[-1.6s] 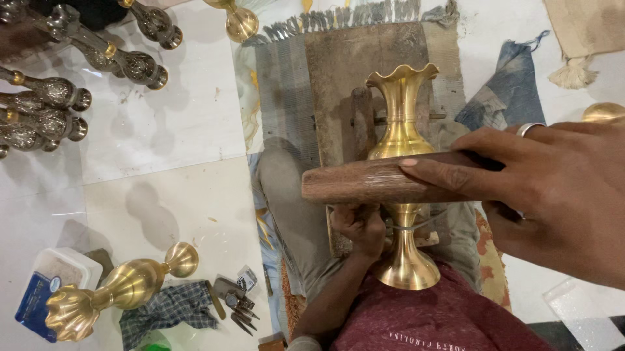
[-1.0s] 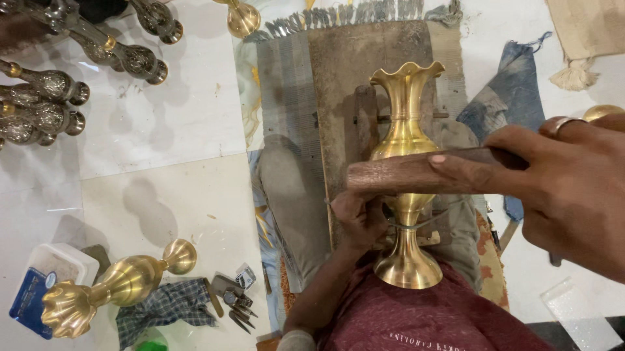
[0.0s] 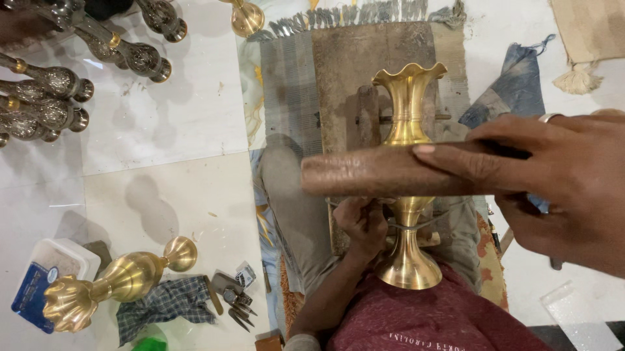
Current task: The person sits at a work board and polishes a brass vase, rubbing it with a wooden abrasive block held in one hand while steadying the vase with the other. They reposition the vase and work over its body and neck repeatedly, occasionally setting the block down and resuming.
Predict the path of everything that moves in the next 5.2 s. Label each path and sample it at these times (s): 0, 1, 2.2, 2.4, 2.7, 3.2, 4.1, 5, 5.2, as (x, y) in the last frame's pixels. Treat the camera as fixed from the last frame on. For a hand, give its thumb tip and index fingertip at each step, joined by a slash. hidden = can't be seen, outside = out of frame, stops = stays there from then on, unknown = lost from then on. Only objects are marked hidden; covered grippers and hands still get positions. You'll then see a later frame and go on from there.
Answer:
wooden striking block: (410, 170) (434, 186) (440, 212) (448, 298) (433, 303) (430, 304) (480, 194) (550, 188) (505, 211)
brass vase with fluted rim: (409, 200) (409, 200) (409, 200) (406, 174) (407, 173) (405, 173) (412, 178) stops
small metal chisel: hidden hidden (343, 187) (345, 185) (388, 173) (384, 176) (437, 144) (451, 162) (451, 166)
left hand: (373, 199)/(381, 193) (373, 200)/(378, 195) (361, 191)/(350, 179) (358, 192)/(344, 174) (400, 183)/(390, 163) (399, 180)/(390, 169) (410, 171)/(441, 124) (425, 173)/(470, 148) (425, 179)/(466, 152)
right hand: (505, 195)/(426, 151) (523, 210)/(446, 172) (499, 235)/(474, 184) (466, 307)/(442, 264) (445, 288)/(436, 265) (436, 299)/(428, 276) (474, 237)/(490, 199) (527, 235)/(559, 188) (503, 254)/(525, 206)

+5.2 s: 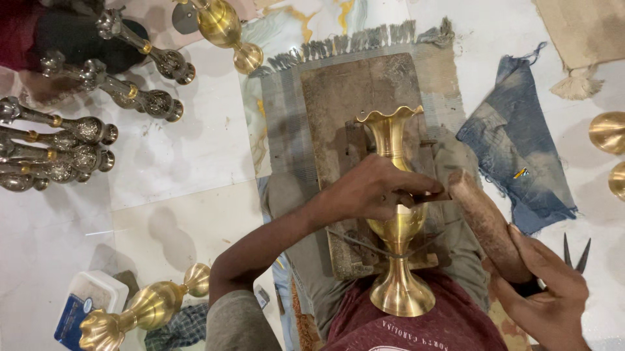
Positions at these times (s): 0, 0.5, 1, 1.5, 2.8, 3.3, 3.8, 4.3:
wooden striking block: (493, 234) (507, 252) (532, 281) (478, 249) (487, 133) (441, 143) (454, 179) (438, 183)
small metal chisel: (430, 198) (433, 204) (430, 215) (432, 194) (388, 179) (369, 199) (383, 216) (384, 212)
left hand: (408, 210)/(442, 185) (402, 204)/(443, 198) (402, 206)/(445, 209) (405, 199)/(444, 186) (378, 196)/(384, 161) (365, 199)/(365, 187) (378, 215)/(381, 204) (377, 213)/(381, 203)
right hand: (495, 276)/(511, 229) (507, 296)/(530, 266) (486, 299)/(513, 280) (462, 286)/(492, 245) (529, 175)/(489, 119) (516, 167)/(455, 131) (464, 221)/(464, 173) (495, 208)/(451, 184)

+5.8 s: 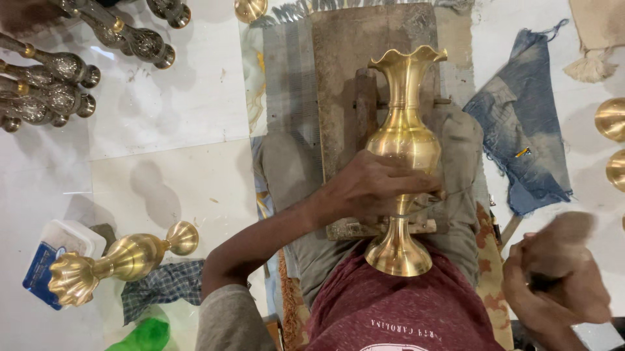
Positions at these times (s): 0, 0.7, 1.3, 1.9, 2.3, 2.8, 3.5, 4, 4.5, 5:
wooden striking block: (557, 249) (498, 188) (471, 169) (422, 171) (472, 162) (502, 218) (483, 194) (481, 196) (469, 175) (443, 165)
small metal chisel: (430, 194) (401, 168) hidden hidden (396, 180) (403, 179) (414, 178) (399, 171) hidden hidden
left hand: (417, 196)/(445, 180) (388, 170)/(402, 154) (379, 179)/(393, 167) (379, 191)/(380, 189) (393, 198)/(386, 182) (412, 213)/(420, 192) (383, 173)/(415, 169) (384, 195)/(406, 165) (380, 192)/(394, 172) (383, 182)/(391, 175)
right hand: (516, 255)/(558, 244) (482, 225)/(506, 183) (552, 193)/(486, 146) (516, 199)/(426, 161) (539, 194)/(478, 161) (536, 251)/(519, 215) (498, 233)/(508, 191) (534, 236)/(521, 185) (534, 213)/(482, 154) (526, 196)/(449, 145)

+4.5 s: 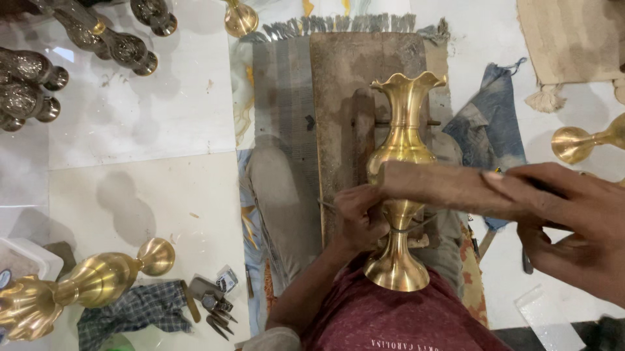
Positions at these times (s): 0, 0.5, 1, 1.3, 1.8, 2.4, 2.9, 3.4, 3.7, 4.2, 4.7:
wooden striking block: (469, 190) (445, 181) (426, 179) (429, 185) (485, 209) (480, 187) (474, 194) (460, 191) (444, 196) (450, 176) (452, 187)
small metal chisel: hidden hidden hidden hidden hidden (366, 182) (405, 194) (398, 194) (394, 193) (387, 193) (404, 200)
left hand: (380, 206)/(396, 187) (384, 196)/(393, 189) (369, 206)/(374, 192) (369, 207)/(371, 194) (372, 201)/(395, 192) (372, 190)/(362, 175) (389, 193)/(405, 178) (375, 204)/(387, 187) (373, 208)/(381, 196) (381, 208)/(382, 183) (386, 203)/(392, 194)
right hand: (528, 226)/(482, 171) (522, 210)/(452, 161) (498, 206)/(433, 164) (496, 221)/(442, 173) (539, 242)/(506, 198) (516, 221)/(497, 166) (505, 233)/(493, 181) (532, 227)/(473, 185) (535, 222)/(457, 189) (523, 209)/(462, 162) (523, 214)/(462, 170)

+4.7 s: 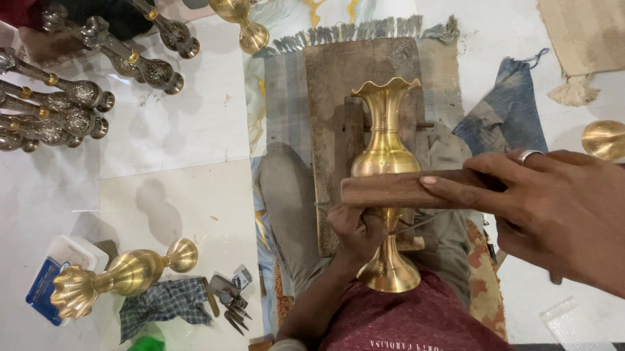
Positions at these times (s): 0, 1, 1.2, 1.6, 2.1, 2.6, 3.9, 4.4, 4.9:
wooden striking block: (428, 190) (500, 261) (468, 240) (464, 210) (433, 206) (441, 212) (440, 217) (483, 254) (403, 310)
brass vase with fluted rim: (387, 171) (387, 171) (387, 171) (387, 171) (387, 171) (387, 171) (387, 171) (387, 171) (386, 183)
small metal chisel: (384, 203) (419, 219) (409, 219) (381, 200) hidden hidden hidden (377, 183) (329, 171)
left hand: (371, 206)/(376, 198) (408, 229)/(426, 210) (406, 226)/(418, 208) (369, 209)/(376, 191) (371, 211)/(372, 208) (386, 213)/(380, 204) (403, 219)/(406, 213) (386, 187)/(387, 178) (342, 179)/(332, 156)
right hand: (501, 217)/(435, 173) (481, 268)/(492, 245) (465, 269)/(486, 242) (481, 244)/(490, 203) (468, 240)/(408, 200) (454, 228)/(392, 214) (488, 261)/(443, 207) (478, 275)/(500, 239) (408, 302)/(400, 282)

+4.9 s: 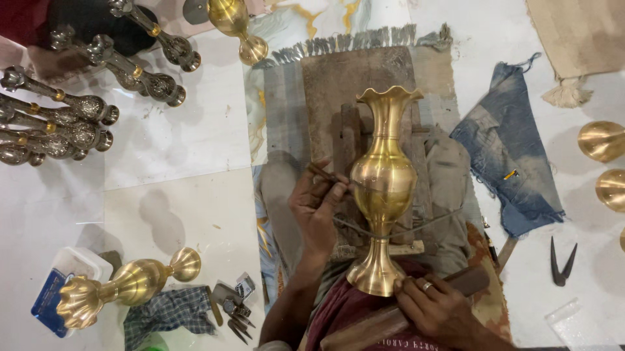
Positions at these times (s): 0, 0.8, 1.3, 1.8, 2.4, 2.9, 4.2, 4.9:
wooden striking block: (405, 313) (468, 222) (457, 122) (480, 160) (517, 209) (505, 275) (484, 141) (451, 126)
small metal chisel: (327, 176) (390, 151) (386, 154) (406, 161) (423, 179) (424, 200) (395, 156) (382, 160)
left hand: (340, 184)/(329, 161) (385, 173)/(387, 130) (382, 169)/(383, 140) (393, 187)/(406, 147) (399, 188)/(437, 164) (408, 196)/(445, 193) (382, 179)/(393, 141) (376, 172)/(379, 149)
right hand: (409, 306)/(401, 285) (452, 251)/(457, 224) (506, 164)/(475, 111) (522, 196)/(503, 137) (504, 249)/(531, 208) (470, 275)/(493, 266) (530, 185)/(509, 122) (513, 165)/(465, 111)

